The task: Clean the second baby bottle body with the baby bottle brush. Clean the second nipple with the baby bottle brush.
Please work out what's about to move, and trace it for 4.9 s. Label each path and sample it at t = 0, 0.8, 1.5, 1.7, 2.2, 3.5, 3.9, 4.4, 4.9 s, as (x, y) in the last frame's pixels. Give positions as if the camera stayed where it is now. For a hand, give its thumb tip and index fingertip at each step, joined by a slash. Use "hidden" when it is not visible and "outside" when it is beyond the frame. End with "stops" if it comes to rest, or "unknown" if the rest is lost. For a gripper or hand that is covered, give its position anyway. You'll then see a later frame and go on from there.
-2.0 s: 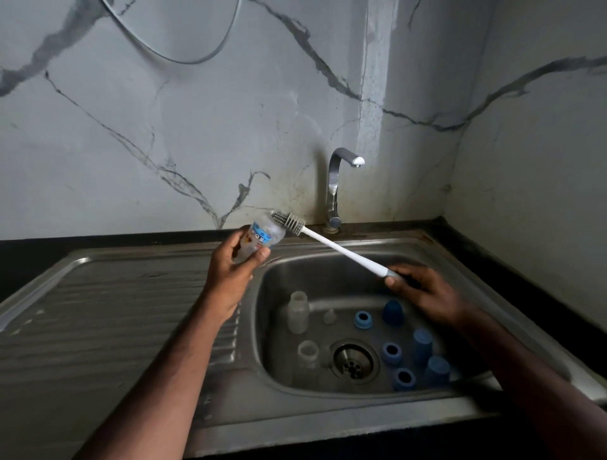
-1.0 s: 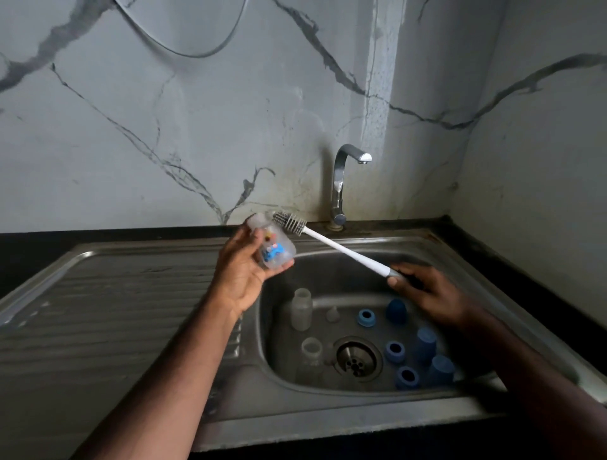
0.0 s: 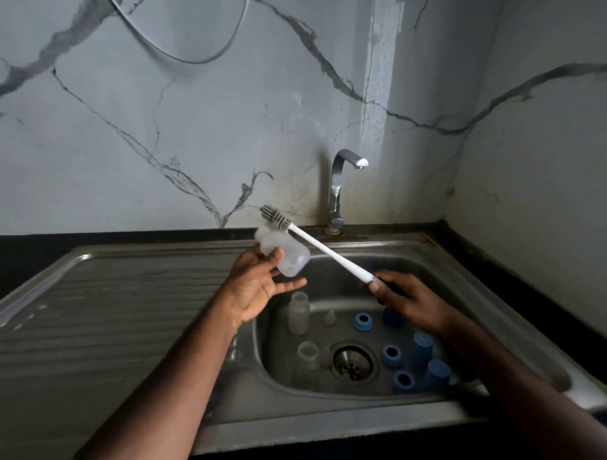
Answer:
white bottle brush: (331, 253) (327, 255) (328, 253) (344, 269) (356, 275) (360, 281) (358, 278) (358, 271) (344, 259)
clear baby bottle with printed label: (283, 249) (263, 236) (280, 248) (260, 249) (300, 298) (292, 338) stops
clear silicone nipple: (325, 359) (325, 359) (325, 359) (325, 359) (325, 359) (325, 359) (325, 359) (340, 332) (276, 261)
left hand: (288, 253)/(290, 244) (263, 240)/(271, 228) (289, 250)/(281, 234) (269, 253)/(256, 236) (297, 313)/(305, 281) (288, 338)/(300, 313) (340, 332)/(333, 325) (333, 333)/(339, 334) (271, 269)/(275, 258)
right hand: (372, 286)/(361, 289) (367, 282)/(356, 288) (367, 287)/(360, 292) (388, 291)/(378, 296) (395, 293)/(395, 301) (398, 296)/(398, 303) (396, 294)/(393, 297) (396, 287)/(392, 289) (381, 285)/(379, 281)

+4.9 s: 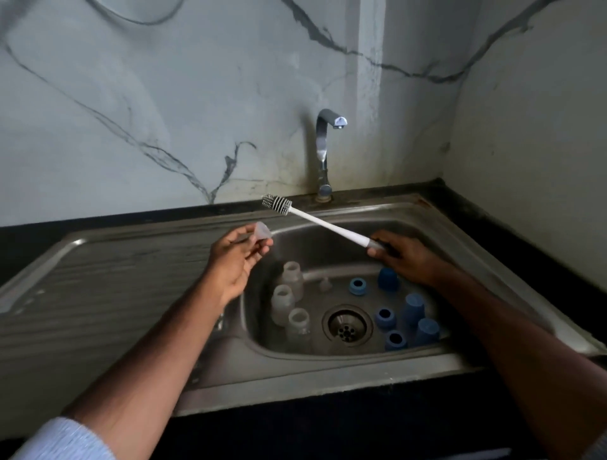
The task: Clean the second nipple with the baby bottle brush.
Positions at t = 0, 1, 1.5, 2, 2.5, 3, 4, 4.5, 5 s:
white bottle brush: (329, 226) (306, 228) (305, 231) (310, 230) (301, 228) (302, 229) (300, 228) (301, 231) (313, 234)
clear silicone nipple: (260, 232) (250, 216) (239, 213) (236, 211) (250, 215) (250, 218) (252, 220) (239, 217) (235, 225)
left hand: (257, 241)/(259, 230) (248, 218)/(254, 219) (241, 217)/(246, 218) (238, 217)/(241, 214) (248, 217)/(255, 218) (248, 220)/(256, 220) (249, 224)/(254, 220) (242, 218)/(248, 218) (232, 224)/(240, 229)
right hand: (368, 249)/(366, 246) (345, 260)/(343, 256) (343, 261)/(343, 258) (349, 258)/(346, 251) (342, 258)/(338, 250) (341, 261)/(338, 255) (341, 257)/(338, 246) (341, 262)/(336, 258) (359, 254)/(355, 230)

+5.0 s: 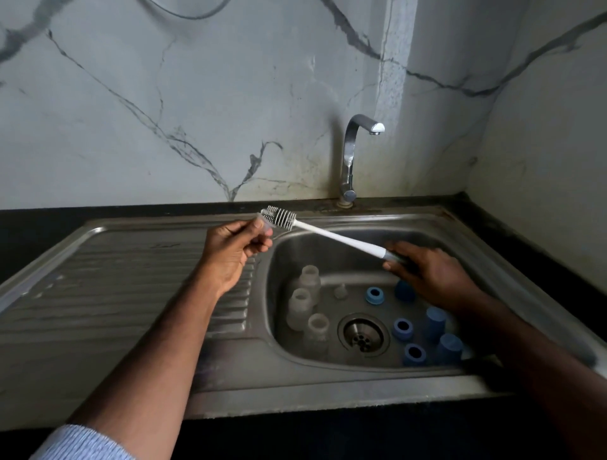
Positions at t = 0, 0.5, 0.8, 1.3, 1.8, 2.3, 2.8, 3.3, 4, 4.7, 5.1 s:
white bottle brush: (340, 238) (338, 238) (340, 257) (327, 242) (324, 240) (335, 235) (335, 242) (338, 240) (334, 243) (329, 238) (326, 237)
clear silicone nipple: (265, 224) (259, 235) (269, 232) (252, 217) (246, 213) (261, 221) (262, 224) (260, 217) (264, 231) (263, 219) (270, 222)
left hand: (260, 223)/(267, 228) (260, 232)/(265, 238) (271, 237)/(274, 221) (246, 212)/(256, 215) (251, 222)/(245, 200) (258, 223)/(252, 219) (263, 229)/(265, 224) (261, 221)/(261, 216) (266, 227)/(266, 219) (266, 218)/(265, 215) (276, 222)/(273, 218)
right hand: (387, 262)/(383, 238) (397, 255)/(391, 226) (385, 269)/(377, 278) (371, 258)/(362, 259) (362, 267)/(363, 261) (372, 262)/(373, 263) (373, 265)/(375, 265) (378, 262)/(376, 264) (373, 265)/(372, 270) (370, 262)/(371, 271) (365, 263)/(367, 274)

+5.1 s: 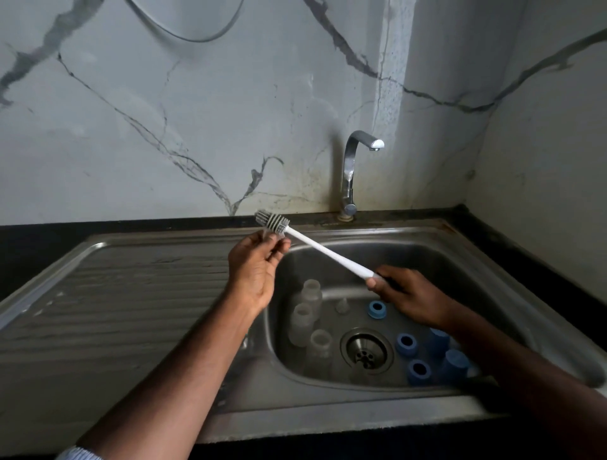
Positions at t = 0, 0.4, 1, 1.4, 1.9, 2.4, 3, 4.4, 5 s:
white bottle brush: (328, 252) (327, 244) (336, 254) (333, 251) (339, 239) (338, 251) (339, 245) (335, 252) (348, 244)
clear silicone nipple: (272, 237) (290, 235) (259, 226) (280, 234) (290, 230) (283, 237) (280, 231) (275, 232) (305, 252)
left hand: (278, 238)/(275, 234) (292, 242)/(297, 240) (266, 233)/(262, 227) (281, 237)/(283, 233) (293, 237)/(295, 234) (282, 239)/(284, 231) (284, 238)/(288, 233) (280, 239)/(282, 236) (305, 257)/(308, 248)
right hand: (367, 279)/(370, 290) (362, 274)/(364, 284) (376, 279)/(379, 288) (372, 279)/(375, 289) (374, 268)/(373, 277) (375, 278)/(376, 288) (376, 275)/(377, 286) (370, 276)/(374, 290) (385, 272)/(381, 285)

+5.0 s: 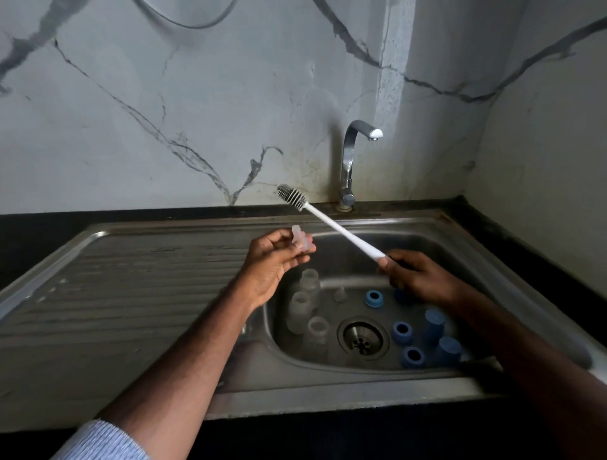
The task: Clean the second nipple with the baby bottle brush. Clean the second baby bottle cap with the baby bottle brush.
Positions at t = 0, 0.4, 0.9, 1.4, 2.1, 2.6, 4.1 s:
white bottle brush: (344, 232) (367, 247) (387, 248) (399, 241) (402, 240) (373, 238) (340, 250)
clear silicone nipple: (301, 239) (339, 284) (343, 310) (343, 322) (340, 325) stops
blue bottle ring cap: (402, 332) (402, 332) (402, 332) (402, 332) (403, 325) (300, 244) (268, 225)
left hand: (302, 245)/(305, 236) (336, 285)/(339, 279) (332, 312)/(341, 309) (335, 324)/(345, 312) (400, 325)/(398, 321) (300, 239)/(301, 238) (268, 220)/(277, 218)
right hand: (380, 259)/(377, 273) (402, 264)/(406, 278) (419, 262)/(419, 273) (430, 258)/(430, 270) (434, 257)/(437, 270) (414, 261)/(412, 264) (396, 270)/(392, 253)

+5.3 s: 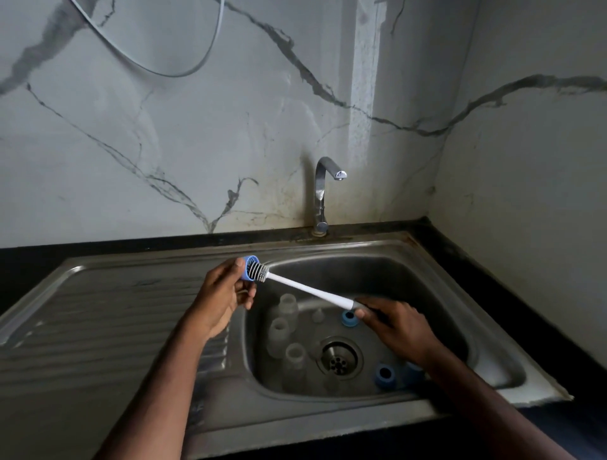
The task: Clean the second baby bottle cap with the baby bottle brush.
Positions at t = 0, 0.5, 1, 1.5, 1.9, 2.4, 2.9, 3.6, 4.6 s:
white bottle brush: (310, 289) (315, 279) (318, 280) (314, 293) (320, 282) (319, 288) (310, 289) (314, 296) (310, 284)
blue bottle ring cap: (250, 268) (240, 257) (237, 255) (248, 277) (252, 271) (253, 274) (242, 274) (249, 283) (243, 274)
left hand: (247, 257)/(254, 263) (239, 255)/(244, 247) (239, 259)/(236, 246) (239, 262)/(253, 272) (251, 270)/(252, 263) (250, 270)/(253, 261) (233, 259)/(251, 269) (247, 289)/(258, 270) (234, 258)/(248, 265)
right hand: (357, 309)/(355, 297) (363, 305)/(362, 286) (365, 303)/(363, 288) (365, 308)/(361, 290) (369, 300)/(367, 283) (369, 304)/(366, 285) (362, 307)/(357, 289) (362, 310)/(361, 291) (359, 304)/(357, 292)

